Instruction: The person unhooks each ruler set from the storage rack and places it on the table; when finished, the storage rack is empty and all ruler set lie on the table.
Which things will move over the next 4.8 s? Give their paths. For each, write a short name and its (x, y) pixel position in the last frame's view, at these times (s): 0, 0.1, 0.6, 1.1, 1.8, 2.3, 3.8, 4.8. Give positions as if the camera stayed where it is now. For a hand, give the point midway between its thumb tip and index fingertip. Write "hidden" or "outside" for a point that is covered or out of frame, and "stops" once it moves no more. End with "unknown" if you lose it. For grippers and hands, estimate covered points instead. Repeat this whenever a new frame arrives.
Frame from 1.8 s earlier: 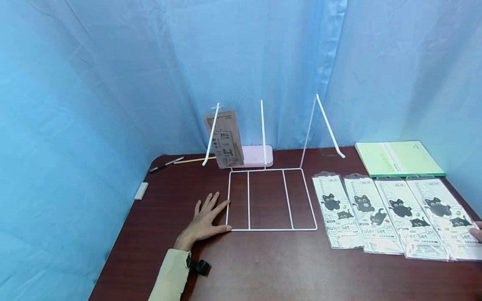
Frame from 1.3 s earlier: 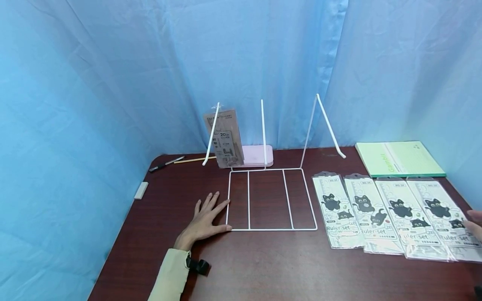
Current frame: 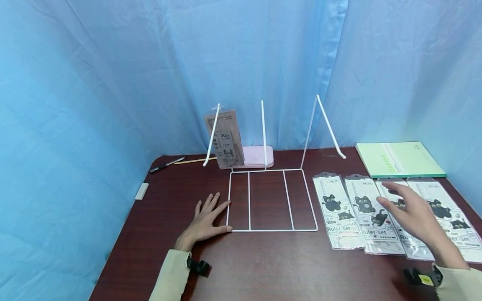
right hand: (382, 188) (376, 188) (352, 191) (332, 196) (316, 208) (315, 215) (312, 217) unknown

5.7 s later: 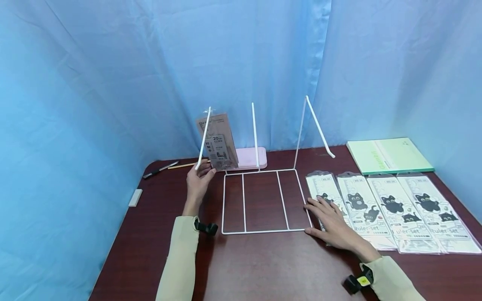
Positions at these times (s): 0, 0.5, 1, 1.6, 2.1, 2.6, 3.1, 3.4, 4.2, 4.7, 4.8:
beige ruler set: (218, 142) (218, 142) (218, 142) (218, 143) (219, 143) (218, 143) (217, 147) (218, 148) (216, 152) stops
left hand: (216, 164) (220, 165) (219, 167) (222, 167) (224, 163) (225, 164) (223, 167) (223, 169) (220, 173) stops

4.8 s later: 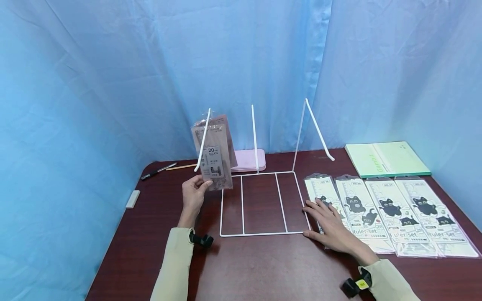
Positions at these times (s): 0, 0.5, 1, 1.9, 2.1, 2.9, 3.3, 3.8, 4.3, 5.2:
beige ruler set: (213, 157) (213, 160) (211, 163) (209, 171) (208, 172) (207, 179) (205, 182) (203, 191) (202, 196) (183, 197)
left hand: (217, 178) (216, 180) (214, 183) (212, 192) (211, 193) (210, 200) (209, 203) (206, 210) (204, 214) (195, 214)

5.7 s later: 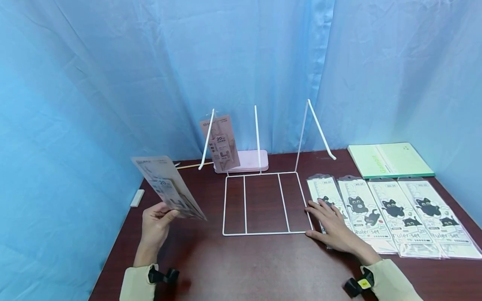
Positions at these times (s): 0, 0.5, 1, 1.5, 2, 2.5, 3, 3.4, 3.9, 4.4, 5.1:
beige ruler set: (169, 188) (173, 182) (187, 194) (196, 204) (196, 207) (197, 207) (198, 207) (199, 207) (207, 208) stops
left hand: (183, 205) (179, 203) (186, 212) (191, 217) (192, 219) (191, 220) (191, 221) (190, 221) (190, 207) (202, 190) (213, 171)

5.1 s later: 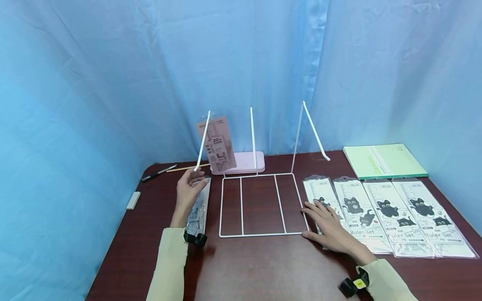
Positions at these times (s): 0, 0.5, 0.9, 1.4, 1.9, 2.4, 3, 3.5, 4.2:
pink ruler set: (217, 145) (217, 145) (216, 145) (216, 145) (217, 146) (215, 150) (214, 153) (214, 156) (213, 157)
left hand: (209, 173) (214, 166) (218, 163) (222, 162) (222, 165) (221, 169) (219, 174) (217, 177) (217, 179)

